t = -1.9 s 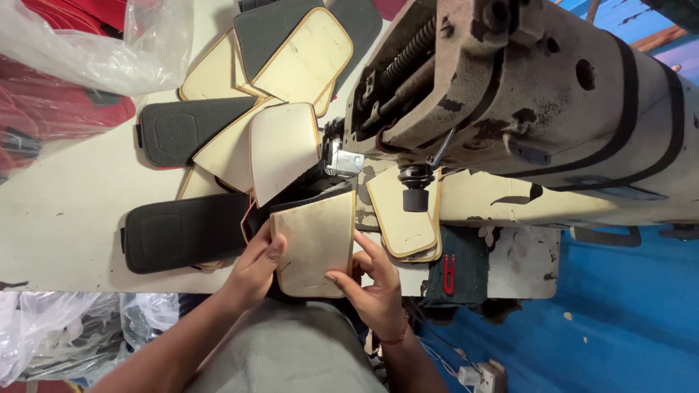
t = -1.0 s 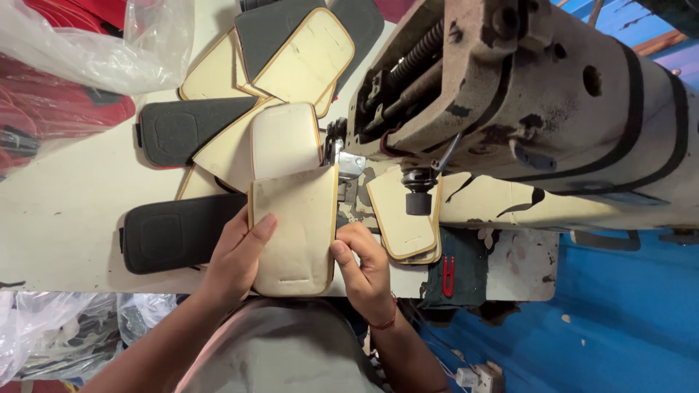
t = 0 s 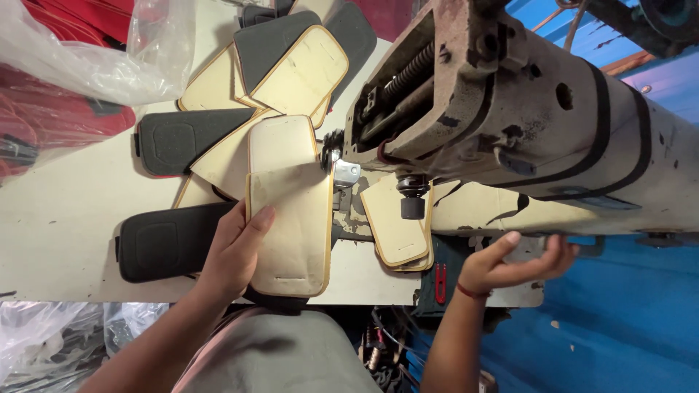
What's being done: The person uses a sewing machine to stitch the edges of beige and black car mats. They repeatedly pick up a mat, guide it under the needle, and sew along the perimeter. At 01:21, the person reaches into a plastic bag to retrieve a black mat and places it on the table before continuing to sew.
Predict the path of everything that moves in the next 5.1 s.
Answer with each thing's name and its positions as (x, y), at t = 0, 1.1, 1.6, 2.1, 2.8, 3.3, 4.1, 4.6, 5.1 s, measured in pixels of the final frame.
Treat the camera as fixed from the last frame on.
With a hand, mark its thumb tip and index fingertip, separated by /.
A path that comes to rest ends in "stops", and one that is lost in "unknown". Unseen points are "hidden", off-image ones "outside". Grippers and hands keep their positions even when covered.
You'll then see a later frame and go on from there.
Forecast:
beige mat with black backing: (289, 231) (286, 225) (288, 209) (287, 174) (283, 129) (256, 137) (259, 175) (262, 180) (258, 160)
sewing machine reverse lever: (573, 245) (588, 243) stops
left hand: (268, 212)/(283, 194) (278, 252)/(283, 231) (282, 246)/(287, 222) (283, 204)/(287, 182) (287, 160)/(288, 141) (277, 171)/(274, 162) (281, 192)/(291, 186) (299, 200)/(291, 184) (293, 175)/(292, 162)
right hand: (519, 238)/(555, 236) (319, 284)/(309, 280) (323, 268)/(312, 272) (327, 234)/(316, 239) (303, 265)/(294, 258) (298, 273)/(293, 261) stops

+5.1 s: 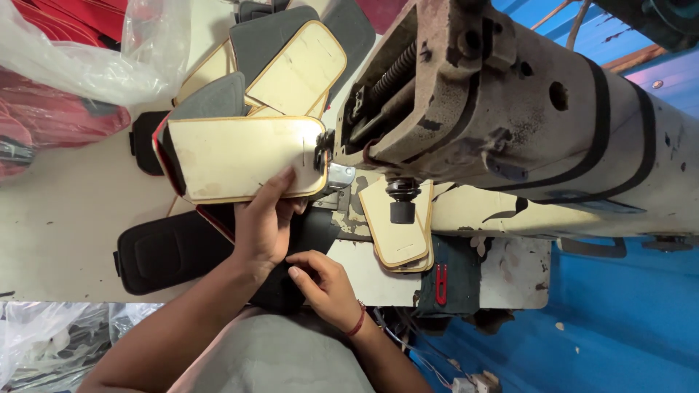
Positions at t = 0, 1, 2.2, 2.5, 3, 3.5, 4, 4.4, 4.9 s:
beige mat with black backing: (247, 159) (275, 200) (279, 194) (280, 172) (280, 131) (282, 122) (294, 144) stops
black mat with beige lining: (208, 102) (208, 102) (208, 102) (208, 102) (208, 102) (208, 102) (216, 212) (210, 173) (212, 187)
black mat with tab: (177, 251) (177, 251) (177, 251) (177, 251) (177, 251) (177, 251) (144, 259) (156, 194) (146, 198)
sewing machine reverse lever: (593, 247) (593, 247) (593, 247) (593, 247) (589, 245) (578, 246) (583, 252) stops
left hand: (283, 175)/(283, 162) (240, 245)/(227, 221) (272, 218)/(251, 184) (278, 193)/(257, 161) (278, 150)/(256, 121) (278, 137)/(257, 113) (264, 233)/(224, 163) (263, 201)/(259, 134) (276, 256)/(263, 237)
right hand: (293, 272)/(289, 263) (305, 272)/(298, 263) (317, 248)/(303, 255) (322, 225)/(310, 234) (551, 237)/(569, 239) (532, 238)/(570, 233) (515, 249)/(562, 249) (382, 247)/(413, 221) (396, 238)/(405, 226)

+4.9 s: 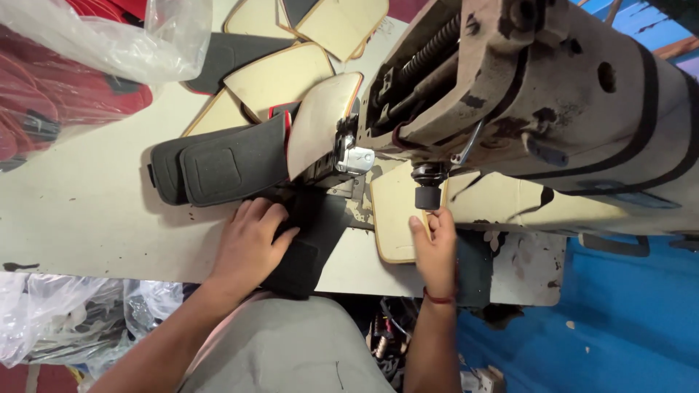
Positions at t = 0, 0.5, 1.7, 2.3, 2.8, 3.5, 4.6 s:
beige mat with yellow edging: (404, 216) (335, 250) (349, 237) (299, 239) (300, 236) (299, 223) (298, 208)
black mat panel: (301, 245) (283, 250) (292, 244) (305, 233) hidden hidden hidden
left hand: (293, 233)/(281, 214) (294, 226)/(287, 190) (280, 239)/(278, 220) (272, 226)/(283, 195) (246, 214)/(282, 202) (273, 214)/(289, 192) (273, 188)/(291, 170)
right hand: (413, 220)/(423, 208) (365, 267)/(371, 256) (377, 254)/(382, 245) (334, 259)/(344, 240) (334, 255)/(344, 239) (342, 222)/(331, 220) (573, 223)/(595, 222)

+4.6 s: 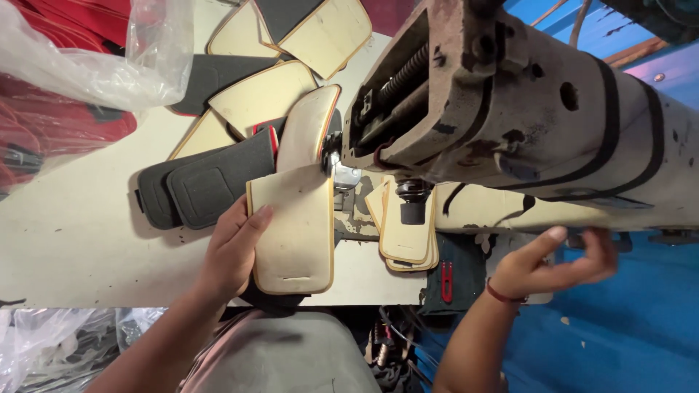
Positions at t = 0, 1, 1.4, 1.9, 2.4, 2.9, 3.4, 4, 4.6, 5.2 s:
beige mat with yellow edging: (292, 229) (290, 224) (290, 221) (290, 200) (291, 160) (289, 118) (258, 139) (265, 182) (274, 171) (276, 161)
left hand: (266, 210)/(284, 191) (280, 257)/(288, 235) (281, 252)/(287, 239) (281, 237)/(296, 217) (285, 192)/(293, 176) (291, 158)/(295, 134) (281, 171)/(279, 161) (296, 206)/(293, 188) (310, 184)/(295, 160) (285, 175)/(306, 176)
right hand: (560, 232)/(582, 230) (331, 273)/(317, 266) (327, 277)/(314, 276) (330, 258)/(312, 263) (331, 239)/(318, 244) (310, 269)/(305, 262) stops

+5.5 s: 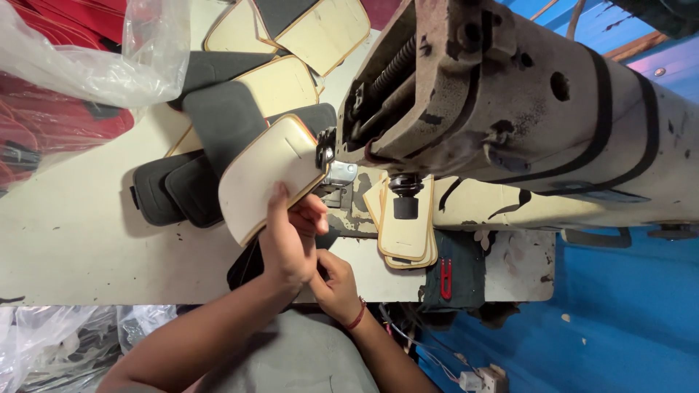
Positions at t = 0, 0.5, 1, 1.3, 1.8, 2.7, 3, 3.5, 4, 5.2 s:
beige mat with yellow edging: (270, 178) (281, 190) (282, 203) (285, 203) (281, 200) (285, 137) (283, 120) (291, 113) (277, 148) (277, 148)
beige mat with yellow edging: (404, 226) (404, 226) (404, 226) (404, 226) (404, 226) (404, 226) (404, 226) (404, 226) (393, 226) (291, 270)
black mat panel: (251, 267) (251, 267) (251, 267) (251, 267) (251, 267) (251, 267) (251, 267) (251, 267) (287, 256) hidden
sewing machine reverse lever: (597, 238) (597, 238) (597, 238) (597, 238) (597, 238) (597, 238) (583, 244) (591, 242) stops
left hand: (277, 188)/(311, 205) (334, 297)/(334, 284) (276, 217)/(254, 181) (279, 215)/(258, 177) (277, 220)/(256, 180) (281, 169)/(256, 130) (281, 152)/(256, 113) (276, 151)/(223, 113) (275, 263)/(257, 219) (266, 252)/(276, 228)
right hand: (307, 269)/(307, 263) (307, 281)/(303, 262) (314, 259)/(299, 251) (318, 257)/(300, 252) (325, 250)/(310, 254) (533, 245)/(551, 242) (526, 237)/(559, 234) (481, 234)/(499, 233) (384, 239)/(416, 209) (323, 290)/(335, 268)

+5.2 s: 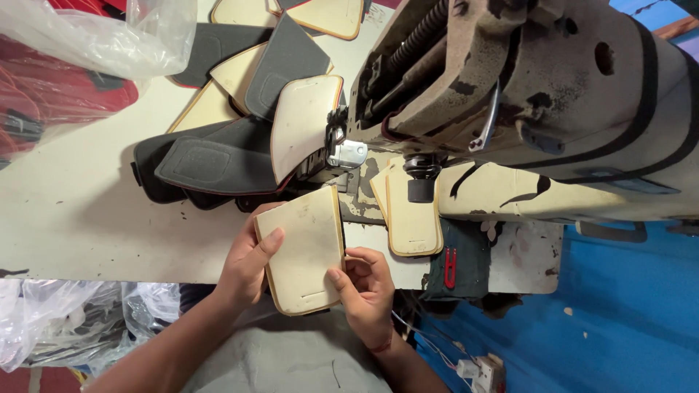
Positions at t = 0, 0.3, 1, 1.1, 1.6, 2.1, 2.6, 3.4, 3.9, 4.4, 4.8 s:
beige mat with yellow edging: (301, 251) (299, 247) (293, 221) (295, 220) (293, 215) (294, 207) (292, 202) (290, 198) (289, 176) (291, 129) (290, 98)
left hand: (276, 233)/(286, 209) (277, 232)/(287, 210) (277, 193)/(285, 178) (277, 192)/(286, 177) (276, 182)/(284, 172) (277, 177)/(285, 164) (271, 167)/(283, 154) (270, 224)/(282, 218) (281, 217)/(293, 205) (286, 164)/(290, 137) (289, 138)/(293, 115)
right hand: (333, 273)/(346, 251) (332, 271)/(346, 257) (337, 220)/(330, 228) (339, 222)/(332, 228) (335, 211)/(327, 220) (568, 219)/(598, 212) (451, 239)/(463, 219) (327, 260)/(311, 260) (328, 242)/(309, 247) (334, 205)/(319, 211) (317, 247)/(307, 244)

